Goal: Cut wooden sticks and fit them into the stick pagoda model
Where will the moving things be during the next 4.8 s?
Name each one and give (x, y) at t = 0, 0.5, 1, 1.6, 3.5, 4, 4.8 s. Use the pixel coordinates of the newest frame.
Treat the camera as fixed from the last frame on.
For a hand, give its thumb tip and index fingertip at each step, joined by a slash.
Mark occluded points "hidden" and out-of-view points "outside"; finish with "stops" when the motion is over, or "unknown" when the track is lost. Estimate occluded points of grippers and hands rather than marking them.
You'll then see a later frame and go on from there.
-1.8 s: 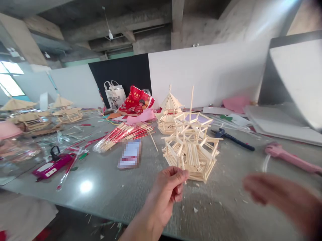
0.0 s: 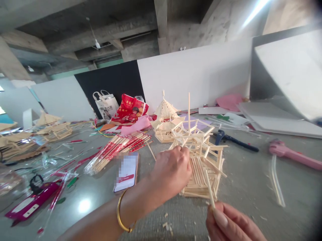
short wooden stick: hidden hidden (190, 180) (190, 174) (189, 171) stops
left hand: (185, 161)/(189, 162) (165, 213)/(167, 223) (159, 187)/(160, 192) (172, 161)/(178, 156) (176, 165)/(191, 155) (174, 166)/(190, 156) (173, 167)/(187, 155)

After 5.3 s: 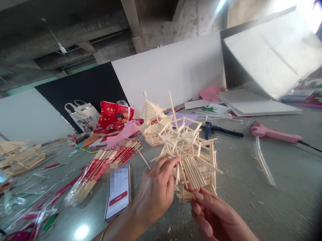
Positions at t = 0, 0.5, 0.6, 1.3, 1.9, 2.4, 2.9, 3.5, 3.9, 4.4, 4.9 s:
right hand: (192, 191)/(193, 199) (185, 190)/(189, 206) (183, 190)/(187, 210) (185, 189)/(190, 212) (186, 189)/(188, 210) (189, 188)/(190, 207) (187, 191)/(191, 206) (190, 191)/(192, 201) (190, 193)/(191, 200) (190, 194)/(185, 195) (192, 192)/(188, 194)

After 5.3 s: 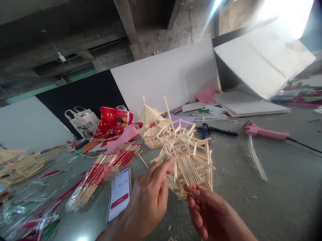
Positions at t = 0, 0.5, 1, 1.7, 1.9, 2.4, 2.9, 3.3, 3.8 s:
left hand: (163, 180)/(175, 161) (173, 211)/(184, 190) (184, 206)/(185, 182) (186, 204)/(185, 182) (185, 211)/(181, 208) (184, 192)/(192, 197) (191, 188)/(195, 190) (191, 187)/(195, 192) (192, 192)/(196, 195)
right hand: (190, 189)/(188, 193) (192, 189)/(186, 192) (194, 190)/(187, 192) (201, 199)/(190, 194) unknown

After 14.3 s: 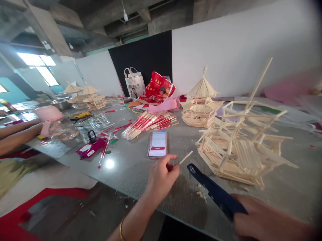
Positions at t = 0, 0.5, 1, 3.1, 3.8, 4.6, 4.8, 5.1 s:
thin wooden stick: (184, 160) (187, 159) (187, 161) (186, 161) (275, 196) (265, 165) (265, 160) (265, 157)
dark blue cutting pliers: hidden (214, 188) (209, 188) (270, 131) (284, 137) stops
left hand: (177, 166)/(179, 158) (181, 164)/(181, 155) (178, 165)/(180, 155) (191, 157)/(187, 163) (269, 185)/(266, 198) (255, 190)/(251, 202) (254, 192)/(248, 204) (251, 194)/(246, 205)

